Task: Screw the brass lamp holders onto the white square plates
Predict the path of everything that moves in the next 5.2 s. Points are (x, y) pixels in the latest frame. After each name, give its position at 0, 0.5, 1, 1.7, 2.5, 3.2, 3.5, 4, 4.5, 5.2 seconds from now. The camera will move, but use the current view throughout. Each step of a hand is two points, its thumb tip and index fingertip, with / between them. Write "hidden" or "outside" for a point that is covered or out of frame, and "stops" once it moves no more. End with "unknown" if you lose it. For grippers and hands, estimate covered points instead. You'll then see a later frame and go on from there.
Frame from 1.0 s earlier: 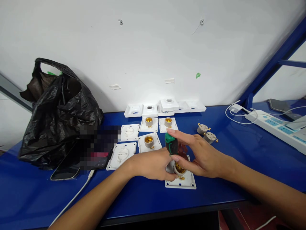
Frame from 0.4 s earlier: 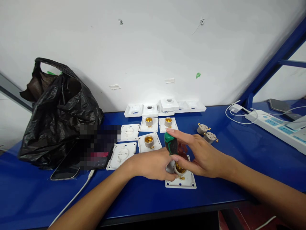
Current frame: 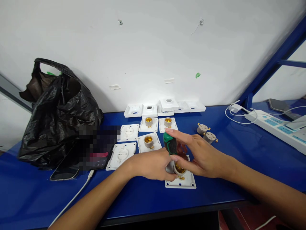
green and black screwdriver: (172, 146) (171, 146) (171, 146) (179, 148) (180, 153) (184, 154) (183, 153) (180, 152) (179, 151) (176, 150)
left hand: (176, 178)/(181, 172) (177, 178)/(182, 172) (177, 178)/(182, 171) (179, 179)/(187, 161) (177, 178)/(182, 173) (175, 178)/(181, 172) (176, 178)/(180, 172) (177, 178)/(186, 165) (177, 178)/(184, 168) (176, 177)/(182, 169)
right hand: (174, 157)/(163, 131) (174, 157)/(162, 131) (174, 157)/(163, 131) (179, 157)/(175, 136) (177, 162)/(179, 142) (180, 162)/(184, 144) (179, 163)/(182, 139) (180, 161)/(181, 137) (180, 162)/(179, 139) (179, 160)/(173, 136)

